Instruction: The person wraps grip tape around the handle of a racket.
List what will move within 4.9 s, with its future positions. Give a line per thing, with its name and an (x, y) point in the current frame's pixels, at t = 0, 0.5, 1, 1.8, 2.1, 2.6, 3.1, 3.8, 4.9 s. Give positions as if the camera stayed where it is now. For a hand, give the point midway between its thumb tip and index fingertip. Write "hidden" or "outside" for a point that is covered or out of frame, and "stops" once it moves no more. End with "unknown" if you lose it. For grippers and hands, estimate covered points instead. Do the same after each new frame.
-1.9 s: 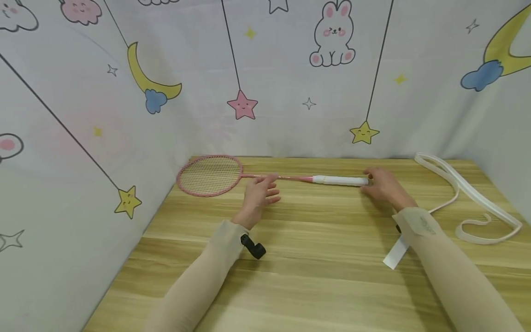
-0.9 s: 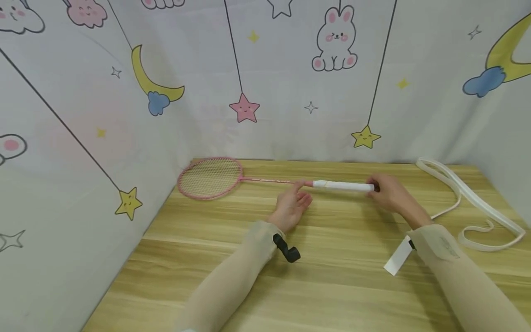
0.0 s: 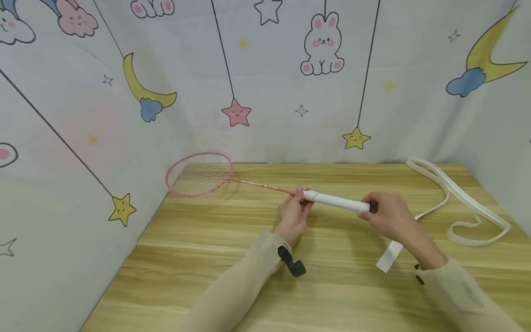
pink badminton racket: (259, 185) (251, 147) (259, 127) (284, 96) (299, 98) (294, 112) (300, 115) (305, 119) (311, 121)
white grip tape strip: (442, 175) (442, 175) (442, 175) (442, 175) (442, 175) (444, 175) (442, 174) (422, 176) (417, 173)
left hand: (298, 186) (304, 180) (312, 182) (309, 176) (309, 179) (308, 183) (311, 186) (312, 187) (316, 189)
right hand: (352, 211) (347, 230) (339, 236) (358, 230) (377, 245) (378, 256) (355, 236) (357, 190) (319, 209)

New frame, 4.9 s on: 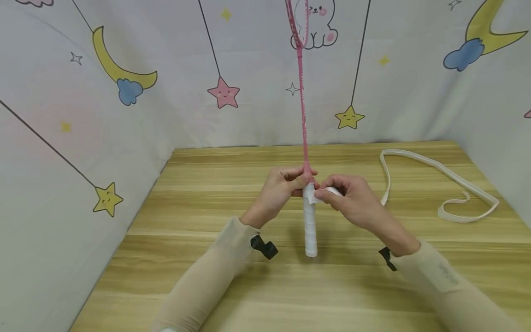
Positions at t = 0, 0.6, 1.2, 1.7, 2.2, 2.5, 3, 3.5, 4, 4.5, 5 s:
pink badminton racket: (303, 101) (297, 110) (299, 109) (305, 111) (313, 108) (308, 102) (318, 100) (314, 102) (303, 109) (291, 111) (289, 115)
left hand: (309, 174) (309, 176) (309, 186) (309, 188) (311, 187) (309, 181) (304, 182) (311, 176) (306, 182) (303, 182) (307, 185)
right hand: (312, 195) (307, 192) (308, 195) (312, 198) (304, 200) (305, 193) (307, 184) (306, 185) (310, 195) (315, 188) (310, 195)

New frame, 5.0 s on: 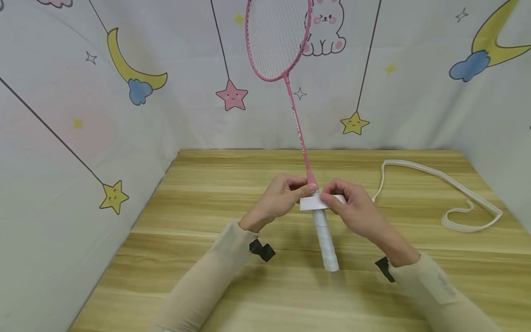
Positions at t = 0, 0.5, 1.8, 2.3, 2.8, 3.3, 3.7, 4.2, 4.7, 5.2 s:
pink badminton racket: (297, 120) (298, 121) (299, 121) (303, 122) (318, 116) (307, 118) (306, 116) (303, 113) (306, 115) (293, 117)
white grip tape strip: (411, 164) (409, 164) (408, 164) (409, 164) (408, 165) (408, 164) (407, 164) (406, 166) (402, 169) (399, 168)
right hand: (316, 199) (315, 199) (312, 199) (311, 200) (312, 200) (314, 200) (314, 200) (307, 203) stops

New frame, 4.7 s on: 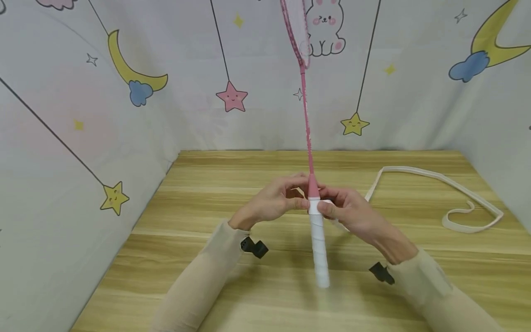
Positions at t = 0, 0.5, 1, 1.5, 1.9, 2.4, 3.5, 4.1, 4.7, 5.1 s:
pink badminton racket: (306, 115) (293, 117) (302, 122) (300, 119) (300, 119) (300, 113) (301, 118) (292, 121) (291, 112) (283, 115)
white grip tape strip: (402, 169) (399, 168) (396, 168) (397, 167) (397, 168) (397, 170) (397, 174) (396, 175) (392, 180) (391, 181)

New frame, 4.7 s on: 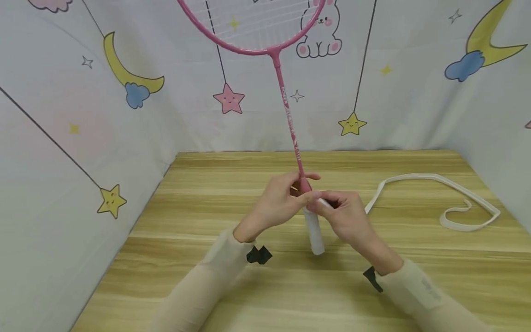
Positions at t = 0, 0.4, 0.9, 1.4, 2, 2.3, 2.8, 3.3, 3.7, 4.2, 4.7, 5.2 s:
pink badminton racket: (288, 113) (281, 116) (286, 121) (286, 117) (267, 114) (257, 117) (264, 124) (272, 127) (273, 127) (280, 121) (278, 122) (305, 107)
white grip tape strip: (390, 180) (389, 180) (390, 181) (387, 186) (386, 187) (386, 188) (386, 188) (385, 188) (384, 188) (384, 189) stops
right hand: (302, 199) (301, 207) (304, 211) (303, 219) (314, 211) (312, 212) (315, 206) (315, 203) (314, 205) (311, 207) (306, 208) (308, 195)

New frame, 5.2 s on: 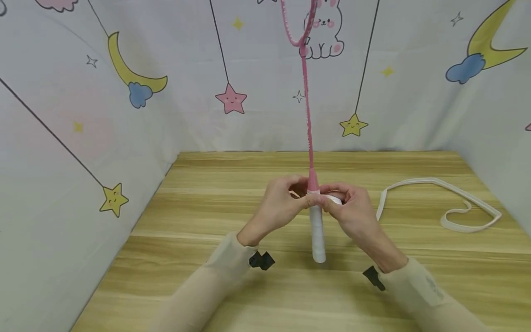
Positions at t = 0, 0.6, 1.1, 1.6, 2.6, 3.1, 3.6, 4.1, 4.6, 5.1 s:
pink badminton racket: (308, 108) (306, 113) (300, 113) (308, 116) (303, 113) (306, 114) (299, 115) (301, 114) (303, 113) (304, 106)
white grip tape strip: (384, 193) (387, 197) (396, 212) (395, 212) (387, 209) (386, 211) stops
left hand: (315, 192) (311, 198) (307, 202) (309, 205) (313, 191) (311, 196) (310, 191) (308, 193) (311, 189) (313, 186)
right hand: (310, 195) (313, 204) (313, 210) (317, 211) (307, 199) (306, 205) (306, 203) (309, 209) (306, 206) (307, 202)

